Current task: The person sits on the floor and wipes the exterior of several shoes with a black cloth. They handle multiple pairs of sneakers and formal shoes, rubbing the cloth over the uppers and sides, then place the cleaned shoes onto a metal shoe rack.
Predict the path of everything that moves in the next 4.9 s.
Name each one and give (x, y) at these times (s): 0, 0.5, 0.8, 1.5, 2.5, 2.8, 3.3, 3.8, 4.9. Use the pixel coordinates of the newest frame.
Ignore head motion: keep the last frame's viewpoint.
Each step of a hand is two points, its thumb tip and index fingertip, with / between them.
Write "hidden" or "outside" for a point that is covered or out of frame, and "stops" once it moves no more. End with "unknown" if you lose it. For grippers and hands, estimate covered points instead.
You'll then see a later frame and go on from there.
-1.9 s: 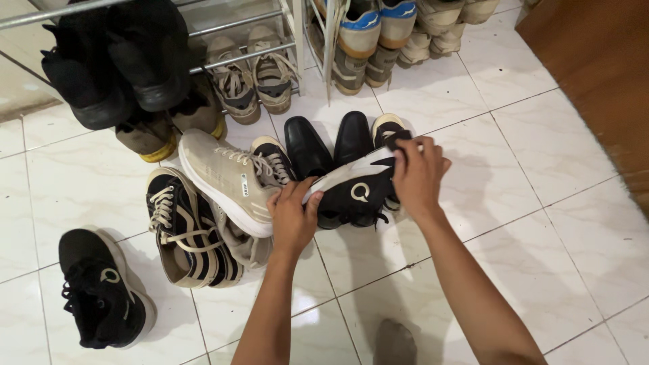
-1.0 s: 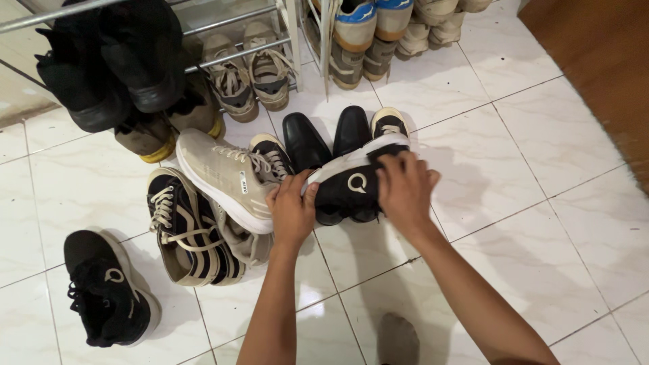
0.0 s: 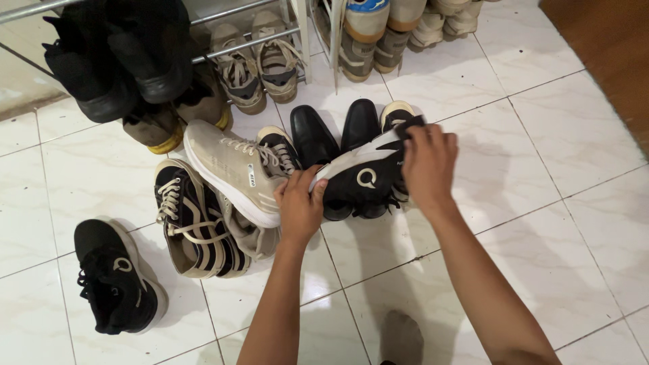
black cloth: (410, 129) (323, 167) (354, 147) (392, 152) (405, 157) (340, 173) (427, 157) (328, 159) (418, 133)
right hand: (409, 143)/(409, 130) (329, 176)/(326, 171) (353, 153)/(349, 150) (391, 168)/(387, 163) (398, 168)/(399, 159) (339, 195)/(339, 178) (427, 163)/(430, 156) (336, 178)/(327, 162) (419, 144)/(418, 132)

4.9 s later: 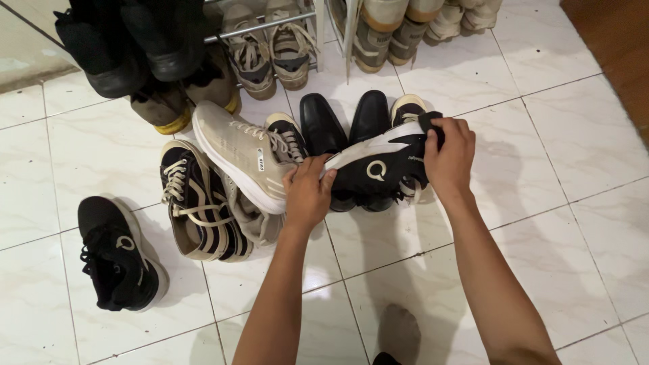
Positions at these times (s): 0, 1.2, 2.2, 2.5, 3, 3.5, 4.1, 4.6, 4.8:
black cloth: (431, 123) (409, 133) (365, 143) (409, 141) (416, 146) (438, 116) (432, 111) (426, 107) (442, 124)
left hand: (333, 169)/(330, 156) (347, 158)/(341, 139) (347, 152)/(348, 143) (348, 149)/(347, 142) (347, 147)/(346, 140) (348, 155)/(350, 145) (348, 153)/(351, 144) (349, 152)/(347, 146) (349, 151)/(347, 147)
right hand: (431, 134)/(431, 122) (405, 140)/(407, 130) (367, 163)/(363, 150) (401, 159)/(403, 144) (410, 154)/(412, 145) (436, 129)/(437, 113) (384, 163)/(378, 142) (425, 122)/(425, 110) (440, 131)/(447, 117)

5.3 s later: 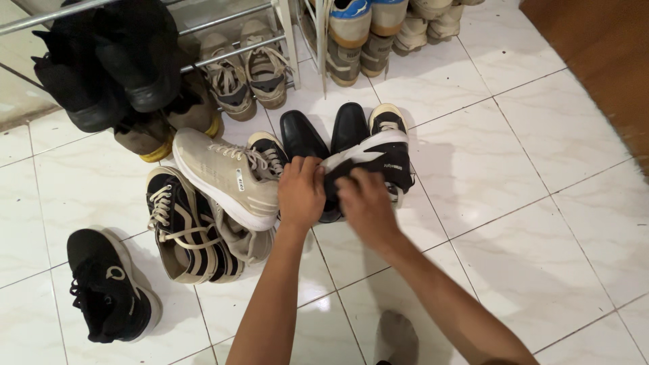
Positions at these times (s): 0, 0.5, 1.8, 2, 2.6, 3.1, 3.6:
black sneaker with white sole: (357, 172) (354, 177) (342, 188) (347, 187) (343, 178) (351, 185) (348, 185)
black cloth: (342, 176) (399, 158) (365, 188) (341, 190) (381, 163) (297, 167) (356, 163)
left hand: (321, 167)/(320, 163) (323, 168)/(320, 163) (368, 206)/(376, 183) (340, 205)/(357, 186) (382, 188)/(383, 160) (303, 182)/(306, 155) (361, 179)/(371, 156)
right hand: (344, 196)/(340, 182) (401, 170)/(404, 157) (387, 211)/(379, 157) (387, 206)/(383, 156) (384, 205)/(389, 151) (383, 206)/(386, 152) (384, 204)/(384, 153)

